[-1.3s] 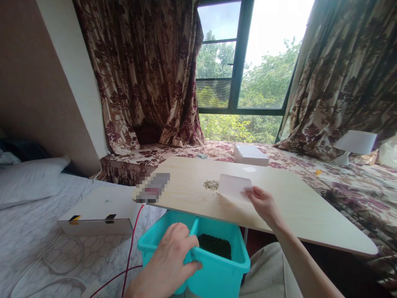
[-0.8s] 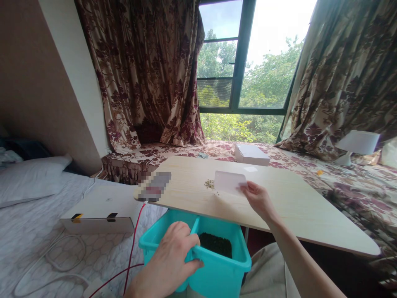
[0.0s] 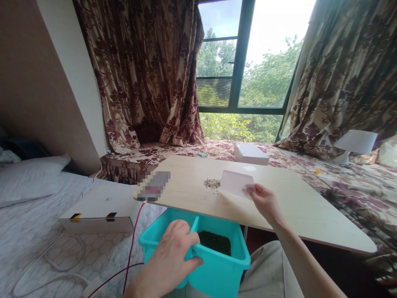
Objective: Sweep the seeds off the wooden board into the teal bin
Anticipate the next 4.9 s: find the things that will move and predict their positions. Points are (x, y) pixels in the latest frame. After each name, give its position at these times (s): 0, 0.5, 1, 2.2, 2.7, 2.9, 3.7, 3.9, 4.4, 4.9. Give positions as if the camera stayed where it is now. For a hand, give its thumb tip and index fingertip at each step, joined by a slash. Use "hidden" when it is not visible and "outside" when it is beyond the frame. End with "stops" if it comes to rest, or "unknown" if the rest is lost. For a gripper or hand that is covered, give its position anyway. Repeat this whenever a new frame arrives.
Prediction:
teal two-compartment plastic bin: (196, 247) (195, 246) (189, 243) (197, 240) (195, 238) (194, 238) (194, 237) (200, 240) stops
translucent white plastic lid: (238, 184) (233, 184) (223, 195) (234, 182) (230, 182) (227, 182) (227, 205) (239, 183) (234, 181) (240, 185)
left hand: (198, 256)/(196, 252) (197, 254)/(195, 251) (190, 254)/(188, 250) (196, 266)/(196, 253) (192, 264)/(193, 251) (192, 261)/(191, 251) (194, 262)/(192, 253) (200, 271)/(198, 257) (203, 271)/(199, 255) (203, 270)/(199, 259)
right hand: (246, 187)/(243, 185) (241, 187)/(239, 187) (234, 197)/(230, 196) (242, 184)/(240, 184) (238, 184)/(236, 184) (235, 184)/(233, 184) (241, 202)/(235, 200) (248, 187)/(245, 186) (241, 183)/(239, 183) (250, 188)/(247, 186)

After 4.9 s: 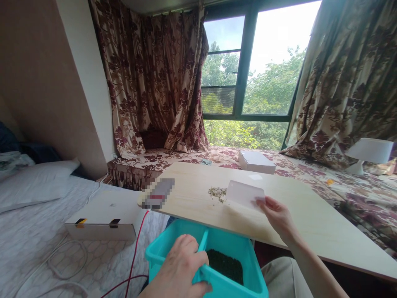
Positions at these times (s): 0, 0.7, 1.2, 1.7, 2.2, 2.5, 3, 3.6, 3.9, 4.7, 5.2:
teal two-compartment plastic bin: (205, 257) (202, 261) (202, 262) (195, 258) (198, 259) (196, 257) (193, 258) (196, 261) (209, 265) (203, 263) (203, 261)
translucent white plastic lid: (246, 195) (240, 194) (249, 208) (227, 196) (219, 193) (216, 193) (211, 198) (238, 198) (245, 214) (242, 196) (241, 198)
small pile of seeds: (218, 193) (215, 193) (220, 194) (208, 191) (211, 192) (213, 193) stops
left hand: (207, 289)/(203, 275) (203, 280)/(199, 272) (204, 281)/(201, 270) (197, 271)/(194, 264) (202, 267)/(197, 261) (198, 268)/(194, 263) (194, 267)/(191, 263) (197, 271)/(194, 267) (209, 278)/(206, 272) (205, 274)/(202, 267) (204, 274)/(200, 268)
right hand: (257, 199)/(253, 197) (250, 198)/(248, 197) (260, 212)/(257, 211) (236, 201)/(234, 202) (226, 198)/(223, 199) (223, 199)/(221, 201) (220, 201)/(218, 201) (248, 203)/(245, 201) (259, 224)/(253, 220) (251, 199)/(250, 200) (251, 200)/(248, 200)

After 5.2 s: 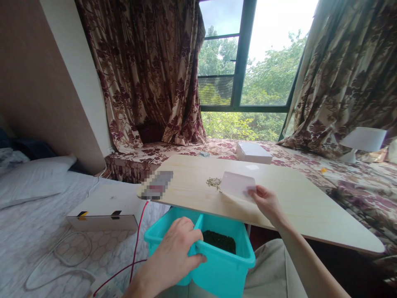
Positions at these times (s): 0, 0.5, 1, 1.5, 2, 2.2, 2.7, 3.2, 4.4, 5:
teal two-compartment plastic bin: (201, 244) (200, 244) (200, 244) (200, 244) (199, 235) (197, 231) (197, 233) (196, 233) (193, 238) (193, 234)
translucent white plastic lid: (238, 186) (239, 186) (238, 185) (236, 186) (236, 186) (237, 188) (233, 187) (230, 187) (236, 191) (234, 196)
left hand: (202, 256)/(198, 250) (201, 257)/(198, 250) (202, 254)/(197, 250) (201, 254)/(198, 250) (200, 259)/(198, 248) (200, 244)/(198, 241) (201, 260)/(197, 246) (197, 257)/(194, 244) (193, 253)/(191, 248) (194, 253)/(191, 245)
right hand: (247, 188)/(245, 188) (249, 189)/(246, 189) (246, 188)/(244, 188) (246, 189)/(244, 188) (246, 188)/(242, 188) (247, 191)/(244, 190) (243, 189)/(240, 188) (240, 189)/(237, 188) (247, 193)/(244, 193) (246, 198)/(241, 197)

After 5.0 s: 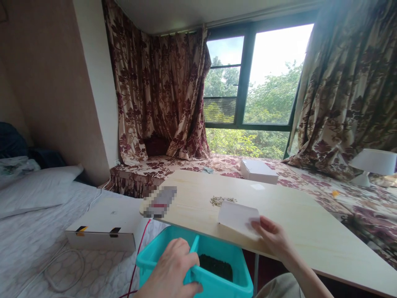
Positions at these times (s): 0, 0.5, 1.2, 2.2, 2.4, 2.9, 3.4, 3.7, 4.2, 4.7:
teal two-compartment plastic bin: (196, 262) (215, 266) (216, 268) (209, 269) (199, 266) (197, 266) (196, 262) (197, 261) (197, 265) (197, 266)
translucent white plastic lid: (239, 219) (251, 211) (241, 209) (243, 212) (249, 207) (249, 209) (245, 212) (242, 215) (246, 205) (243, 206)
left hand: (197, 284)/(194, 274) (215, 281)/(214, 280) outside/(218, 282) outside/(206, 285) (199, 291)/(198, 281) (197, 289)/(196, 278) (197, 291)/(197, 277) (199, 287)/(196, 275) (200, 283)/(198, 276) (199, 281)/(199, 278)
right hand: (252, 223)/(247, 221) (263, 215)/(260, 212) (251, 213)/(247, 211) (254, 221)/(250, 219) (259, 211)/(256, 209) (260, 212)/(257, 211) (258, 215)/(253, 213) (255, 219)/(250, 217) (257, 209)/(253, 209) (252, 208)/(249, 207)

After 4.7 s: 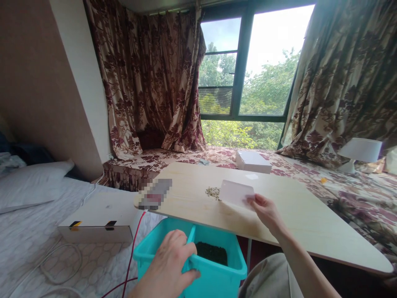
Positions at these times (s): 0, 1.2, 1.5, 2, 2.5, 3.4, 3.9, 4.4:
teal two-compartment plastic bin: (192, 253) (192, 252) (192, 253) (192, 252) (191, 253) (190, 252) (191, 250) (203, 257)
translucent white plastic lid: (237, 195) (239, 197) (239, 199) (239, 194) (237, 197) (233, 197) (226, 206) (248, 192)
left hand: (193, 267)/(193, 264) (194, 266)/(193, 262) (194, 267)/(193, 263) (196, 269)/(194, 262) (193, 267)/(191, 261) (193, 265)/(192, 260) (192, 264)/(191, 260) (203, 288)/(202, 278)
right hand: (246, 196)/(243, 196) (248, 200)/(246, 200) (249, 202)/(246, 201) (247, 197)/(245, 197) (246, 199)/(244, 199) (243, 200)/(241, 199) (237, 210)/(234, 209) (258, 197)/(257, 195)

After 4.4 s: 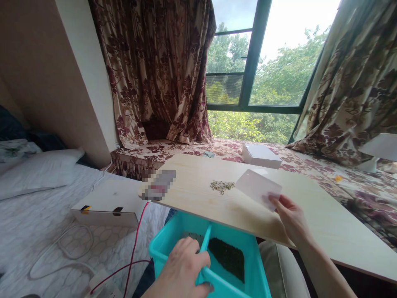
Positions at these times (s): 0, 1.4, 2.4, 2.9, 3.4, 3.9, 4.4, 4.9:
teal two-compartment plastic bin: (207, 253) (193, 247) (190, 254) (190, 250) (190, 252) (194, 253) (192, 246) (190, 249)
translucent white plastic lid: (258, 190) hidden (244, 186) (245, 188) (246, 190) (245, 188) (245, 187) (240, 188)
left hand: (206, 284)/(205, 275) (199, 274)/(192, 261) (197, 275)/(190, 267) (198, 269)/(189, 263) (199, 269)/(189, 263) (203, 269)/(194, 263) (200, 269)/(194, 261) (198, 270)/(192, 259)

